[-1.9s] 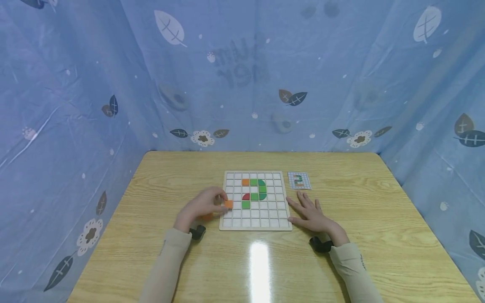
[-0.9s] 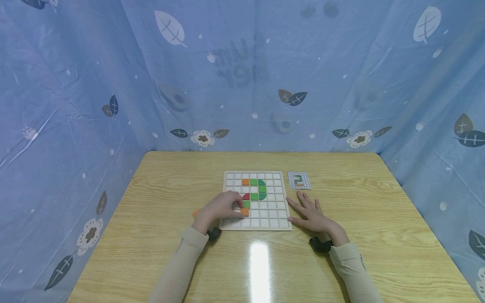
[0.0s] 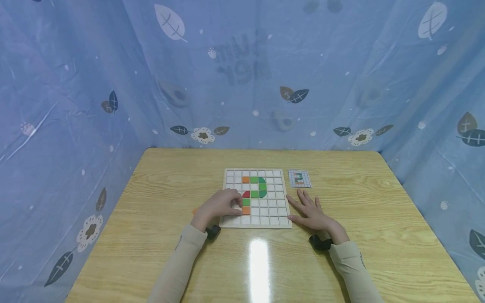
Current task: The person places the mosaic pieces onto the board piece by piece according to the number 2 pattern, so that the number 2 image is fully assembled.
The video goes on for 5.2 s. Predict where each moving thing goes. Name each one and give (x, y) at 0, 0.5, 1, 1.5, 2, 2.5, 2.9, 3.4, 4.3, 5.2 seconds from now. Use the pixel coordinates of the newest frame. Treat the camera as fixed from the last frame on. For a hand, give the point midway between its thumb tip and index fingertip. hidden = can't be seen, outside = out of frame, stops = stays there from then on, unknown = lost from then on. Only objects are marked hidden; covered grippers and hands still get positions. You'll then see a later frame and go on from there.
orange square mosaic tile: (196, 211) (196, 211) (196, 211) (196, 211) (196, 211) (198, 212) (198, 211) (201, 207) (216, 202) (234, 201)
left hand: (243, 212) (233, 204) (217, 202) (206, 206) (199, 212) (197, 215) (196, 213) (200, 209) (216, 204) (234, 204)

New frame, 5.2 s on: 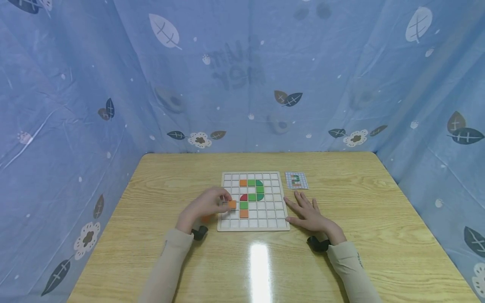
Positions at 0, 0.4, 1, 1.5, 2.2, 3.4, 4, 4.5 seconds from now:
orange square mosaic tile: (231, 205) (239, 206) (246, 209) (249, 211) (251, 214) stops
left hand: (231, 207) (239, 209) (247, 212) (250, 215) (252, 216) (249, 214) (233, 207) (219, 210)

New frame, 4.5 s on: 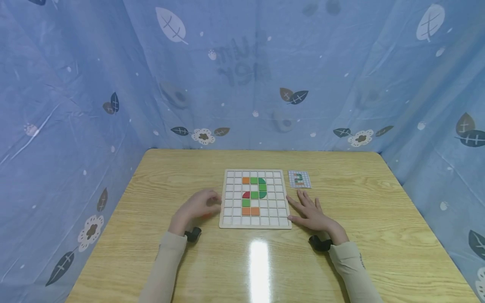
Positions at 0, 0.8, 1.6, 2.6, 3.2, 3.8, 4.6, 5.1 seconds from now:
orange square mosaic tile: (206, 214) (206, 214) (206, 212) (228, 204) (247, 205) (256, 209) (261, 211) (262, 212)
left hand: (221, 207) (210, 213) (208, 215) (229, 207) (248, 207) (259, 211) (264, 215) (264, 215)

